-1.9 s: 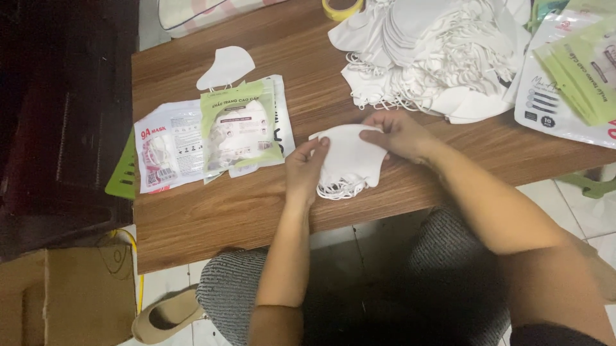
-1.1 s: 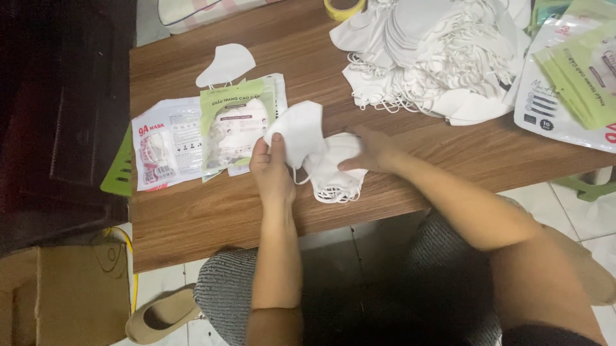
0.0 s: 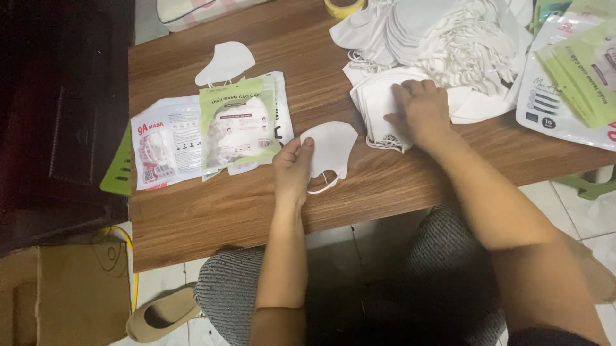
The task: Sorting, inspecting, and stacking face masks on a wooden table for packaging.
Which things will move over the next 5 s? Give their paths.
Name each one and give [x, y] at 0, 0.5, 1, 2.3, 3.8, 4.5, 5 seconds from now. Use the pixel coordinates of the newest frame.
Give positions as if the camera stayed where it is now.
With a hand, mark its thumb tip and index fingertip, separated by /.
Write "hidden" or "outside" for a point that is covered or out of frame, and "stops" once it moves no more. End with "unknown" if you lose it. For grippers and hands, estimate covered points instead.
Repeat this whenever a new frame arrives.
bunch of white face masks: [329, 148] [322, 148] [340, 162] [343, 156] [340, 154] stops
white face mask: hidden [383, 120] [355, 159] hidden hidden hidden hidden
left hand: [307, 142]/[311, 137] [305, 141]/[310, 138] [326, 146]/[329, 143] [314, 144]/[318, 141] stops
right hand: [391, 118]/[395, 87] [391, 105]/[391, 100] [356, 141]/[355, 134] [399, 117]/[406, 90] [396, 114]/[404, 100] [403, 112]/[406, 93] [399, 112]/[403, 106]

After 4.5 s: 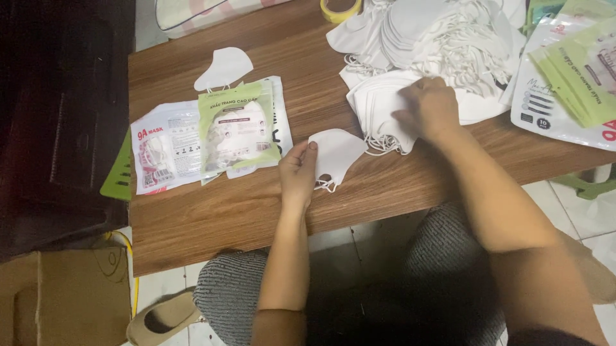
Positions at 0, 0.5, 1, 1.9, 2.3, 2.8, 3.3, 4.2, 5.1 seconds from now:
white face mask: [389, 115] [390, 116] [361, 157] hidden hidden hidden hidden hidden hidden
white face mask: hidden hidden hidden hidden hidden [388, 116] [378, 131] hidden hidden
right hand: [400, 113]/[403, 94] [396, 114]/[399, 107] [362, 149]/[358, 131] [393, 113]/[394, 98] [404, 115]/[411, 93] [401, 112]/[406, 97] [386, 118]/[387, 106] [376, 118]/[376, 111] [393, 104]/[396, 94]

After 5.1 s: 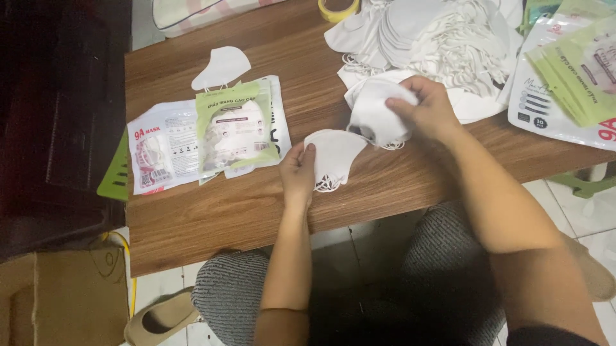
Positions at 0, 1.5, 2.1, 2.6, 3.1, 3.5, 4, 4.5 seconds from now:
bunch of white face masks: [334, 156] [338, 164] [344, 164] [342, 162] [340, 160] [332, 163] [338, 161] [340, 161]
white face mask: [379, 111] [344, 158] hidden hidden hidden hidden hidden hidden
white face mask: hidden hidden hidden hidden [382, 112] [361, 130] hidden hidden
left hand: [311, 146]/[312, 142] [321, 150]/[319, 142] [329, 158]/[339, 144] [323, 157]/[328, 143] [322, 156]/[326, 143] [313, 143]/[317, 140] [314, 147]/[317, 146] [315, 148]/[317, 148]
right hand: [390, 103]/[394, 94] [346, 153]/[347, 129] [361, 135]/[358, 131] [397, 112]/[400, 88] [399, 104]/[397, 94] [381, 110]/[382, 103] [362, 127]/[363, 121] [393, 114]/[396, 88]

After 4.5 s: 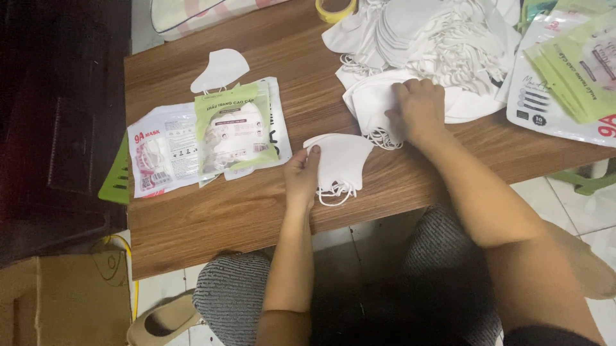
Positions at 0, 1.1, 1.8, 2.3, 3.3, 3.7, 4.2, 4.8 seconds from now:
white face mask: [383, 108] [348, 157] hidden hidden hidden hidden hidden hidden
white face mask: hidden hidden hidden [383, 111] [349, 162] [347, 164] hidden hidden
right hand: [392, 114]/[396, 88] [358, 139]/[357, 136] [399, 110]/[402, 91] [401, 109]/[404, 88] [355, 146]/[353, 142] [350, 150]/[349, 147] [404, 111]/[408, 89] [397, 92]/[404, 85]

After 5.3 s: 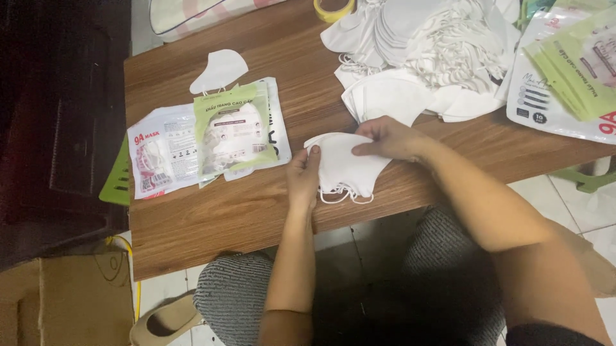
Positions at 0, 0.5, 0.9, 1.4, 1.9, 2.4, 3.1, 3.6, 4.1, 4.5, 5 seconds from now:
white face mask: hidden hidden hidden [383, 106] [384, 109] [384, 109] [385, 108] [384, 109] [386, 106] [382, 111] [352, 166]
left hand: [314, 148]/[319, 147] [331, 150]/[328, 148] [320, 149]/[320, 146] stops
right hand: [354, 152]/[354, 147] [349, 158]/[349, 151] [393, 109]/[394, 88] [400, 105]/[402, 86] [408, 99]/[403, 93] [408, 95]/[402, 93] [403, 101]/[402, 96] [401, 108]/[402, 101] [401, 106]/[405, 94] [393, 103]/[396, 85] [353, 162]/[348, 143]

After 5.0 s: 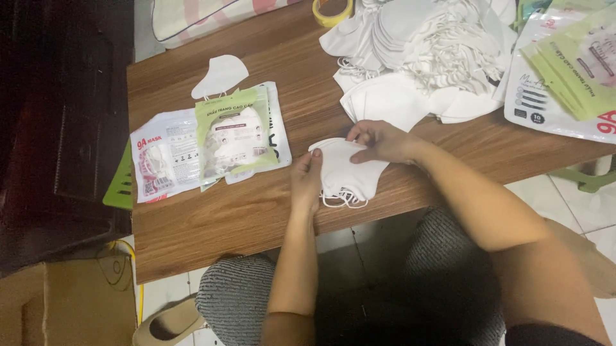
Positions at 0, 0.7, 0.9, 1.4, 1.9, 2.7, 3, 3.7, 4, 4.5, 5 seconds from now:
bunch of white face masks: [345, 170] [321, 164] [327, 171] [328, 162] [340, 162] [327, 154] [328, 154] [333, 158] stops
left hand: [317, 151]/[323, 152] [300, 153]/[289, 143] [312, 158]/[303, 143] [297, 155]/[303, 152] [309, 149]/[317, 146] [314, 150]/[313, 143] [317, 155]/[318, 149] [321, 155]/[322, 149] [320, 154]/[324, 148] stops
right hand: [353, 163]/[348, 145] [354, 172]/[326, 142] [342, 173]/[333, 155] [334, 174]/[338, 157] [348, 174]/[352, 158] [364, 135]/[352, 114] [354, 142]/[344, 127] [353, 144]/[345, 139] [350, 153]/[346, 143] [353, 152]/[348, 137] [351, 153]/[344, 108]

